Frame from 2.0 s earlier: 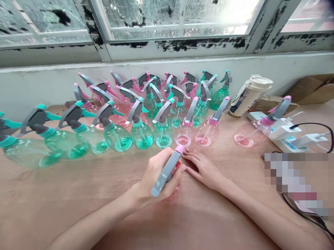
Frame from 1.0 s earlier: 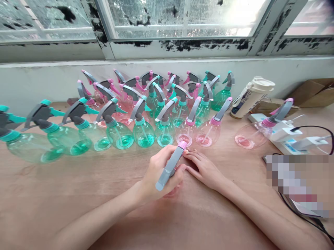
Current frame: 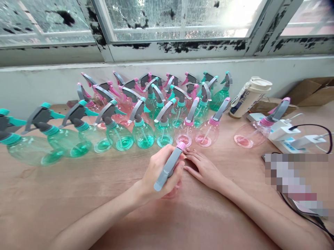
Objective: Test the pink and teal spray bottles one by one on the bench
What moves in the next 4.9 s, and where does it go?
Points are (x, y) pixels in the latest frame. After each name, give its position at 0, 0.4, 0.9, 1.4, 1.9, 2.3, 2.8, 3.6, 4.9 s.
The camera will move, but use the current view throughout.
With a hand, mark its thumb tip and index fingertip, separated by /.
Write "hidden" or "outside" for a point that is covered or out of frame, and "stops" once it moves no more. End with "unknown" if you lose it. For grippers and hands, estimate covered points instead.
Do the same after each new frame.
pink spray bottle: (170, 176) (171, 175) (171, 175) (171, 175) (170, 175) (171, 176) (170, 176) (171, 178) (234, 152)
left hand: (181, 162)/(183, 164) (181, 163)/(186, 154) (181, 164)/(185, 154) (180, 163)/(185, 155) (181, 162)/(182, 161) (180, 164)/(185, 155) (180, 164)/(185, 156) (183, 161)/(178, 169) (175, 162)/(175, 155)
right hand: (185, 167)/(181, 157) (186, 166)/(182, 157) (185, 167)/(182, 157) (185, 167)/(181, 157) (185, 167)/(181, 157) (185, 167)/(182, 157) (185, 167)/(182, 157) (186, 166)/(182, 158) (225, 164)/(236, 148)

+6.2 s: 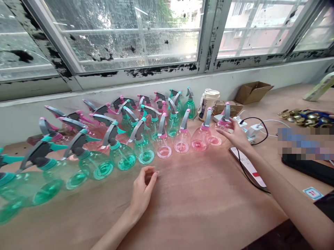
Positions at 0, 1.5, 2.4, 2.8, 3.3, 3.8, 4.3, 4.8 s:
pink spray bottle: (220, 129) (143, 188) (136, 191) stops
left hand: (156, 172)/(154, 171) (150, 177)/(147, 161) (149, 178)/(152, 173) (146, 181)/(153, 162) (147, 182)/(154, 164) (147, 179)/(151, 168) (148, 176)/(151, 167) (148, 176)/(151, 163)
right hand: (216, 129)/(225, 121) (144, 220)/(143, 177) (159, 214)/(151, 185) (159, 213)/(150, 184) (158, 214)/(151, 185) (158, 213)/(151, 184) stops

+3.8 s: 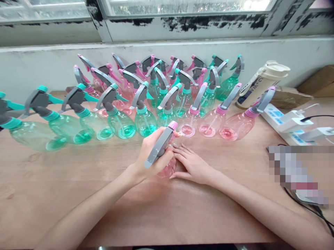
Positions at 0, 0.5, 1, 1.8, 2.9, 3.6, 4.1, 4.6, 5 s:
left hand: (171, 148)/(177, 139) (173, 146)/(177, 137) (173, 145)/(178, 134) (172, 145)/(177, 138) (172, 146)/(177, 135) (172, 143)/(175, 140) (172, 144)/(176, 132) stops
right hand: (170, 179)/(167, 154) (171, 179)/(167, 155) (171, 178)/(168, 155) (171, 177)/(170, 152) (187, 165)/(182, 150) stops

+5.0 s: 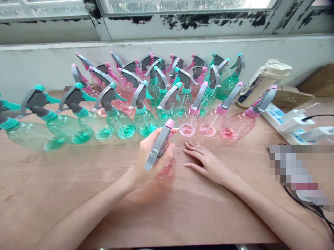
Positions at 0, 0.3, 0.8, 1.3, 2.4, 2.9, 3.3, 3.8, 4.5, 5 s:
pink spray bottle: (163, 155) (163, 155) (164, 154) (164, 156) (272, 135) (267, 122) (268, 126) stops
teal spray bottle: (27, 131) (27, 131) (27, 131) (27, 131) (27, 131) (27, 131) (27, 131) (27, 131) outside (152, 170)
left hand: (172, 145)/(176, 133) (172, 144)/(176, 137) (175, 145)/(176, 138) (174, 147)/(174, 132) (182, 160)/(179, 152) (181, 160)/(178, 155) (154, 162)/(154, 156) (22, 158)/(2, 156) (25, 163)/(3, 163) (164, 178)/(147, 168)
right hand: (187, 165)/(183, 151) (187, 165)/(183, 151) (187, 167)/(183, 149) (170, 188)/(173, 151) (262, 144)/(274, 134) (258, 127)/(269, 116) (267, 134)/(286, 118) unknown

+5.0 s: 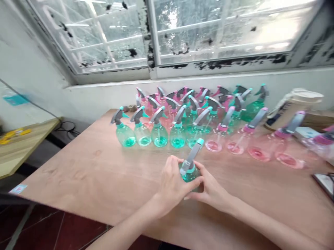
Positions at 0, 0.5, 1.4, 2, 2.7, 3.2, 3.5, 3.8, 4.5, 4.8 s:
teal spray bottle: (189, 169) (203, 165) (197, 159) stops
left hand: (200, 177)/(184, 167) (222, 160)/(219, 143) (209, 147)/(212, 140) (208, 147)/(212, 140) (207, 147)/(212, 141) (211, 145)/(212, 141) (212, 144)/(211, 143) (210, 145)/(210, 139) stops

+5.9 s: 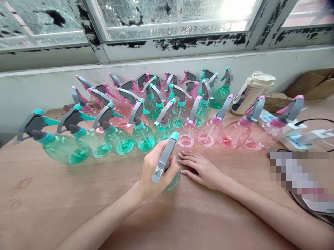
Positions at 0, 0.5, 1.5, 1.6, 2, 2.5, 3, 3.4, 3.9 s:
teal spray bottle: (169, 167) (169, 167) (169, 167) (169, 167) (169, 167) (169, 166) (169, 167) (169, 166) (139, 178)
left hand: (173, 157)/(178, 145) (174, 158)/(178, 145) (174, 156)/(177, 142) (174, 156)/(178, 141) (174, 156)/(177, 144) (175, 155)/(177, 146) (177, 156)/(178, 146) (178, 158)/(173, 143) (147, 171)/(147, 169)

